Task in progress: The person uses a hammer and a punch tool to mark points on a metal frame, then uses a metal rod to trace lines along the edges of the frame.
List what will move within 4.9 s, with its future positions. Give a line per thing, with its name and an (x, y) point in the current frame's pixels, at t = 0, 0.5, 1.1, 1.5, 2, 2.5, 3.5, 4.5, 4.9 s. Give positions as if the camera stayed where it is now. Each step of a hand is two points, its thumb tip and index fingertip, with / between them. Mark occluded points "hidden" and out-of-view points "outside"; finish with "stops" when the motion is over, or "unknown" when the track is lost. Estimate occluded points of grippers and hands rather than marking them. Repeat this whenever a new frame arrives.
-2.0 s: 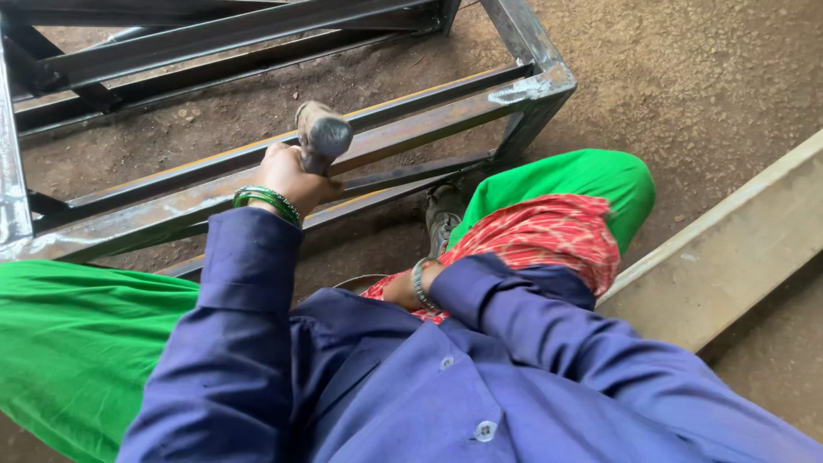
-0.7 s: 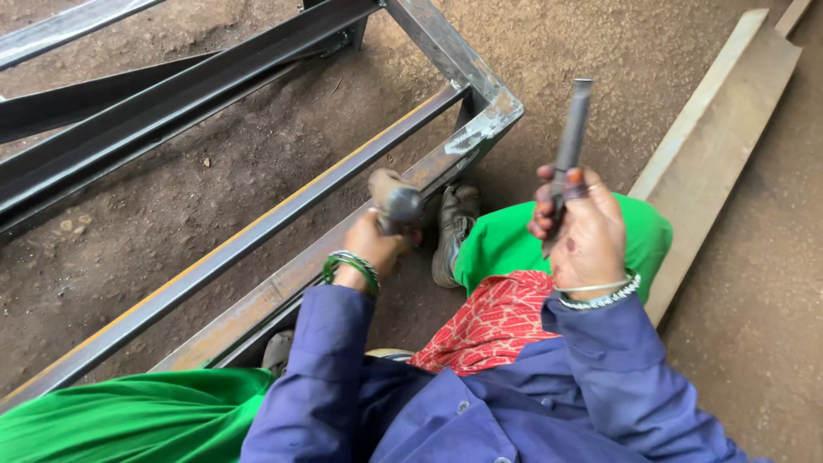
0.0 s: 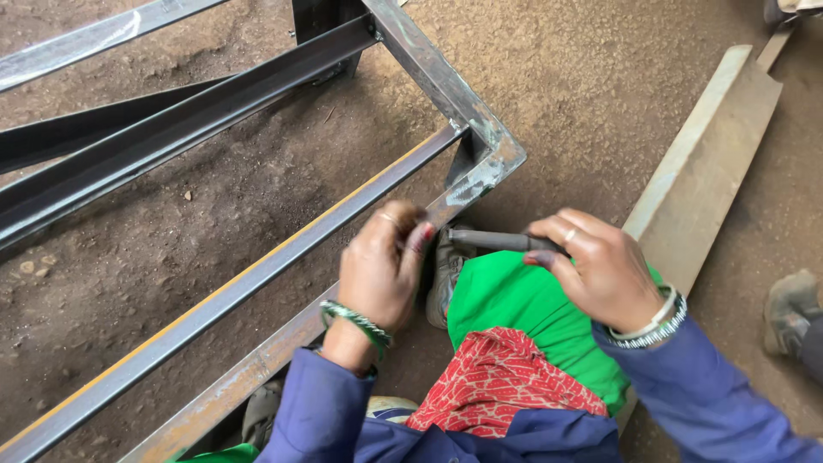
steel drill-bit punch rod: (512, 242) (354, 171) (419, 140) (423, 153) (427, 144) (437, 138) (433, 149) (338, 57) (351, 56)
left hand: (439, 251)/(434, 235) (345, 183)/(341, 184) (408, 155)/(407, 152) (416, 156)/(415, 152) (414, 156)/(414, 152) (427, 146)/(427, 147) (419, 155)/(425, 155) (331, 80)/(332, 63) (348, 74)/(347, 58)
right hand: (531, 256)/(531, 236) (472, 148)/(485, 100) (465, 147)/(489, 106) (466, 150)/(488, 111) (469, 149)/(489, 113) (469, 145)/(489, 108) (470, 150)/(489, 113) (476, 146)/(491, 111) (479, 143)/(492, 111)

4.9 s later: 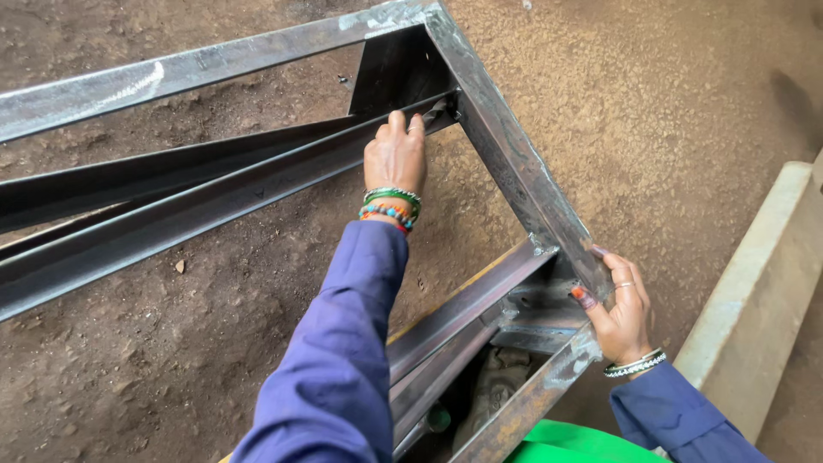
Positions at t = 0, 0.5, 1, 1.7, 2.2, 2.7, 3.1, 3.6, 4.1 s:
steel drill-bit punch rod: (426, 120) (444, 131) (487, 203) (523, 252) hidden hidden hidden (498, 309) (477, 325)
left hand: (416, 139)/(419, 119) (431, 146)/(431, 148) (470, 203)/(472, 204) (505, 267)/(503, 266) (521, 267)/(518, 267) (527, 266)/(522, 265) (497, 268)/(495, 265) (482, 325)/(481, 319) (467, 325)/(467, 305)
right hand: (578, 292)/(601, 255) (578, 289)/(602, 251) (575, 285)/(602, 247) (566, 283)/(595, 244) (564, 284)/(592, 245) (564, 284)/(593, 245) (567, 280)/(597, 243) (571, 271)/(600, 236) (595, 287)/(604, 251)

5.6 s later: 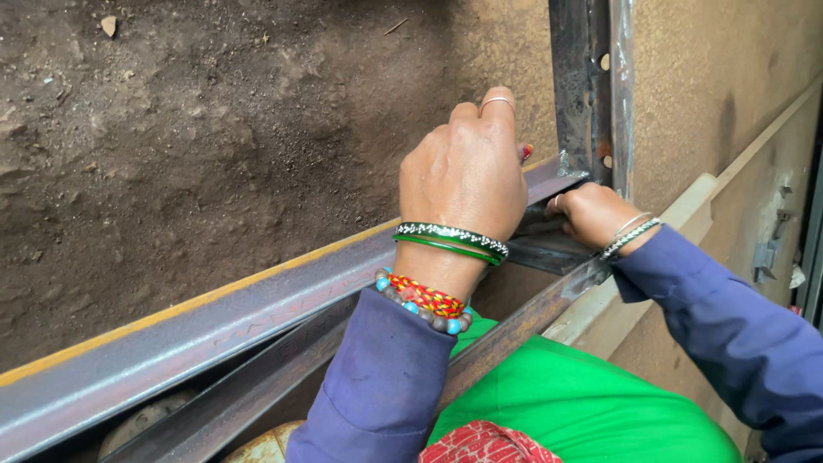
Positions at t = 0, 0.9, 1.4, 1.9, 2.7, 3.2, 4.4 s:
steel drill-bit punch rod: (543, 221) (590, 168) hidden hidden hidden hidden hidden
left hand: (517, 142)/(494, 114) (490, 178)/(481, 179) (491, 174)/(485, 176) (491, 172)/(486, 175) (499, 169)/(495, 174) stops
right hand: (560, 223)/(548, 214) (607, 192)/(619, 199) (599, 178)/(606, 177) (597, 179)/(597, 178) (602, 172)/(603, 172) (598, 149)/(602, 148) (606, 143)/(607, 144)

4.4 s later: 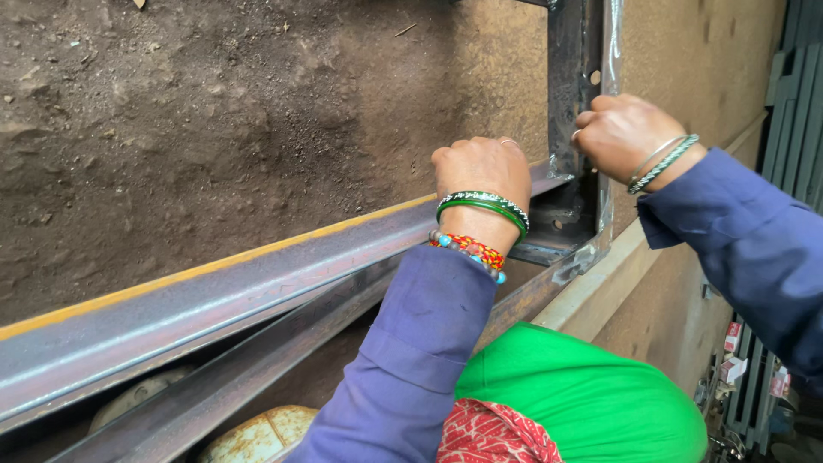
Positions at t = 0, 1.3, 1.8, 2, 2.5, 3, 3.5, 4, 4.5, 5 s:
steel drill-bit punch rod: hidden (592, 200) (580, 206) (574, 204) (519, 208) hidden hidden hidden hidden hidden
left hand: (503, 161)/(498, 165) (503, 159)/(497, 161) (503, 157)/(495, 160) (500, 157)/(491, 157) (495, 155)/(486, 154) (492, 149)/(482, 152) (494, 151)/(483, 157) (495, 158)/(483, 157) (503, 159)/(490, 160) (503, 160)/(491, 158)
right hand: (590, 148)/(590, 149) (613, 194)/(604, 193) (599, 205)/(596, 204) (589, 204)/(586, 205) (545, 216)/(547, 218) (485, 226)/(479, 223) (483, 219)/(480, 217) (466, 217)/(464, 215) (458, 211)/(457, 209) (466, 214)/(466, 212)

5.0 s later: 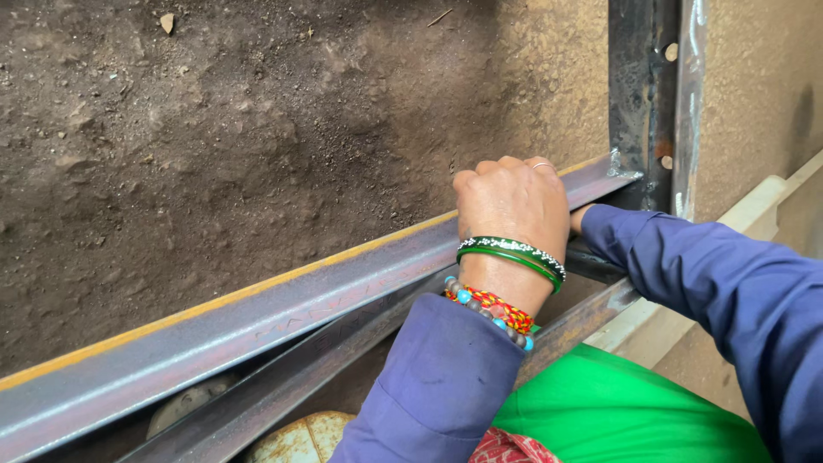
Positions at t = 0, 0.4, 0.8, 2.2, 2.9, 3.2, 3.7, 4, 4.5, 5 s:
right hand: (515, 227)/(515, 223) (553, 231)/(553, 228) (553, 233)/(551, 228) (541, 238)/(536, 232) (537, 239)/(530, 232) (517, 232)/(506, 224) (548, 243)/(538, 235) (572, 248)/(556, 238) (636, 216)/(607, 204) (613, 217)/(602, 215)

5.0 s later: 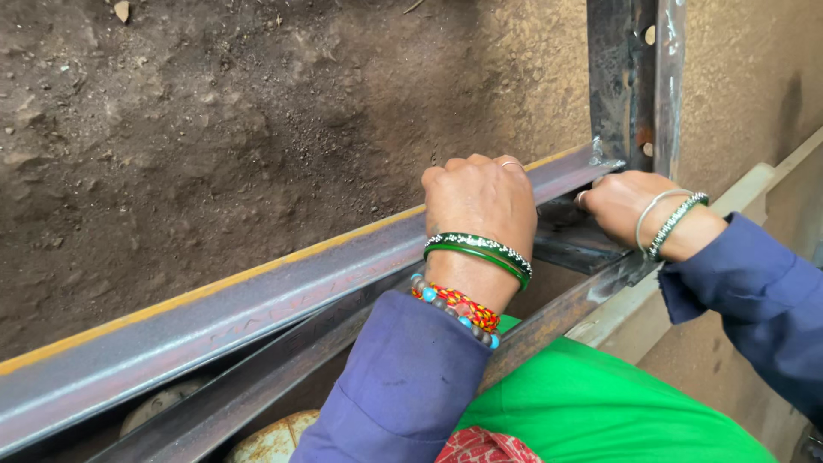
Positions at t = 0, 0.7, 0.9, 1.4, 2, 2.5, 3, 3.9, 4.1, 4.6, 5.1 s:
steel drill-bit punch rod: (575, 206) (554, 209) (546, 215) (549, 210) hidden hidden hidden hidden (540, 255) (687, 278) (536, 258)
left hand: (502, 179)/(494, 182) (497, 174)/(490, 177) (500, 174)/(491, 175) (498, 172)/(490, 174) (503, 179)/(495, 182) (506, 182)/(493, 178) (508, 172)/(486, 157) (510, 167)/(501, 169) (508, 156)/(500, 161) (611, 371)/(645, 366) (344, 254)/(337, 244)
right hand: (591, 213)/(581, 211) (582, 217)/(561, 214) (575, 218)/(565, 217) (575, 215)/(578, 218) (529, 236)/(529, 236) (497, 213)/(498, 217) (476, 173)/(470, 171) (533, 246)/(531, 242) (544, 263)/(530, 264) (749, 314)/(713, 311) (548, 295)/(543, 302)

